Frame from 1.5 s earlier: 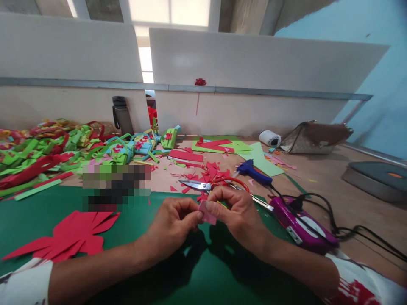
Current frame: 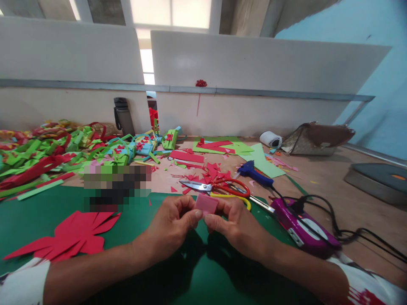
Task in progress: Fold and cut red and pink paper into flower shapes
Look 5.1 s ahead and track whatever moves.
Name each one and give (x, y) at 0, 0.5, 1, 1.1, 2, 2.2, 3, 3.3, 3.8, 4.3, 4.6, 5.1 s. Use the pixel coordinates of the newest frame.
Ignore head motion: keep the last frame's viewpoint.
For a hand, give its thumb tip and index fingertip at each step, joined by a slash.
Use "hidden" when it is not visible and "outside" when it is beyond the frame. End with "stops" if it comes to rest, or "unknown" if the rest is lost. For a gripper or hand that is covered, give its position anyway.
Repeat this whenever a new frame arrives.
pink paper square: (206, 204) (205, 218) (202, 216) (204, 224) (200, 221) (206, 219) (204, 217) (192, 194) (182, 174) (183, 164) (186, 169) (188, 172)
scissors with red and yellow handles: (212, 189) (212, 189) (212, 189) (212, 189) (212, 189) (212, 189) (212, 189) (212, 189) (221, 174) (223, 181) (220, 181) (224, 184)
left hand: (205, 210)/(196, 221) (209, 219)/(201, 230) (205, 207)/(199, 221) (207, 214)/(202, 228) (205, 213)/(199, 226) (207, 213)/(200, 224) (206, 215)/(198, 223) (191, 196)/(185, 202) (181, 175)/(174, 179) (180, 164)/(178, 173) (182, 167)/(181, 174) (187, 171)/(183, 179)
right hand: (203, 218)/(207, 228) (205, 207)/(211, 221) (205, 208)/(209, 221) (204, 210)/(208, 222) (209, 206)/(209, 214) (208, 210)/(212, 220) (207, 203)/(208, 211) (219, 194)/(218, 188) (221, 183)/(221, 166) (232, 188)/(211, 183) (235, 193)/(209, 187) (214, 201)/(212, 178)

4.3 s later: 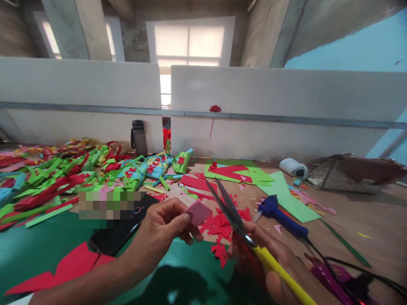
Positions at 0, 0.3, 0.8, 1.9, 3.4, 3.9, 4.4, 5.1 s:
pink paper square: (198, 213) (201, 219) (204, 223) (216, 262) (214, 270) (210, 262) (212, 271) (217, 270)
scissors with red and yellow handles: (245, 236) (244, 242) (247, 241) (233, 267) stops
left hand: (195, 213)/(192, 224) (197, 216)/(196, 225) (202, 222)/(197, 231) (219, 275)/(220, 265) (215, 270)/(213, 270) (213, 263)/(210, 256) (220, 278)/(214, 277) (212, 266)/(222, 265)
right hand: (261, 257)/(228, 231) (272, 280)/(228, 244) (236, 270)/(230, 227) (224, 271)/(226, 260) (234, 263)/(225, 260) (238, 286)/(226, 272) (231, 270)/(239, 294) (233, 288)/(230, 288)

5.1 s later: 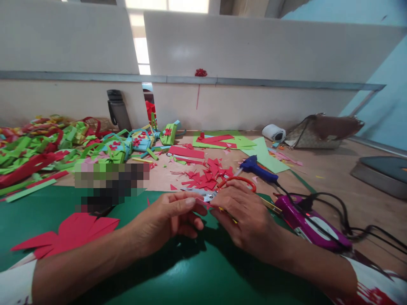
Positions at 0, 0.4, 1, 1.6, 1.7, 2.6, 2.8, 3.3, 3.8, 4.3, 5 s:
pink paper square: (201, 203) (203, 205) (197, 207) (195, 211) (195, 212) (205, 227) (203, 226) (194, 211) (192, 216) (191, 219) (195, 232)
left hand: (196, 200)/(205, 201) (197, 206)/(204, 198) (201, 210)/(203, 200) (203, 215)/(205, 211) (205, 217)/(208, 214) (202, 228)/(206, 234) (206, 223)/(209, 226) (201, 213)/(192, 220) (193, 211)/(193, 208) (184, 216)/(179, 224) (192, 244)/(190, 265)
right hand: (214, 212)/(211, 213) (215, 210)/(212, 196) (213, 213)/(208, 200) (212, 214)/(207, 209) (213, 215)/(206, 212) (214, 209)/(212, 219) (213, 207)/(212, 210) (214, 239)/(195, 230) (213, 220)/(205, 225) (208, 233)/(196, 239) (215, 232)/(210, 247)

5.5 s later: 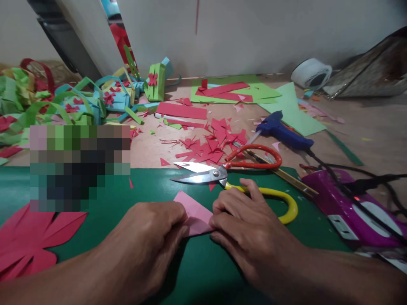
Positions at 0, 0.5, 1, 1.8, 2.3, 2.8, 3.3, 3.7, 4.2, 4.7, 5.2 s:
pink paper square: (193, 216) (194, 214) (192, 212) (193, 211) (192, 212) (192, 213) (195, 212) (190, 210) (191, 211) (189, 211) (182, 214)
left hand: (182, 224)/(178, 246) (185, 210)/(182, 230) (185, 205)/(181, 222) (183, 203)/(179, 220) (183, 199)/(179, 219) (181, 200)/(177, 216) (186, 212)/(189, 217) (190, 272)/(197, 226) (197, 277)/(194, 229) (195, 285)/(193, 227) (155, 262)/(163, 238)
right hand: (211, 225)/(215, 235) (217, 215)/(218, 226) (222, 227)/(210, 220) (211, 244)/(210, 222) (210, 238)/(208, 222) (209, 239)/(210, 224) (208, 240)/(213, 233) (207, 247)/(211, 233) (220, 258)/(218, 225) (214, 257)/(209, 223) (215, 255)/(210, 226)

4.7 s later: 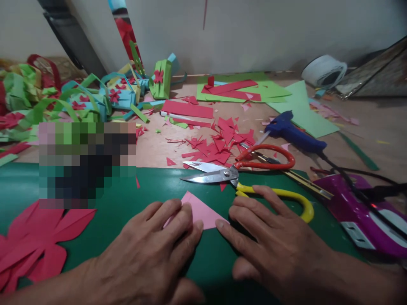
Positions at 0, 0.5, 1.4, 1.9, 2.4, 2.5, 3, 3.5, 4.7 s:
pink paper square: (196, 213) (189, 216) (187, 213) (193, 211) (190, 211) (185, 201) (191, 219) (194, 223) (191, 224)
left hand: (202, 288)/(200, 230) (162, 264)/(170, 240) (178, 271)/(183, 256) (197, 248)/(184, 240) (179, 213)/(181, 226) (181, 200)/(180, 195) (190, 226)/(193, 195) (179, 250)/(182, 256) (173, 240)/(163, 257)
right hand: (222, 262)/(216, 225) (224, 260)/(218, 229) (217, 232)/(205, 221) (218, 234)/(212, 225) (214, 246)/(199, 214) (231, 258)/(193, 226) (210, 237)/(202, 235) (210, 231)/(214, 244) (201, 224)/(213, 235)

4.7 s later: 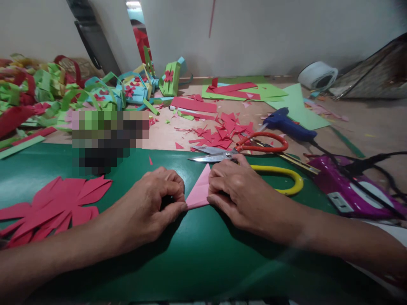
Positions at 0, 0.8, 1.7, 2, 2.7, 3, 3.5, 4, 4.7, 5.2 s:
left hand: (185, 201)/(177, 213) (183, 202)/(180, 212) (184, 204)/(193, 212) (188, 206)/(195, 216) (185, 209)/(196, 217) (186, 212)/(209, 212) (176, 206)/(183, 221) unknown
right hand: (208, 193)/(218, 201) (208, 194)/(218, 202) (213, 190)/(206, 201) (222, 200)/(204, 203) (241, 204)/(223, 201) (236, 206)/(224, 206) (236, 208)/(227, 207) (237, 210)/(227, 207) (245, 210)/(229, 205) (212, 177)/(194, 165)

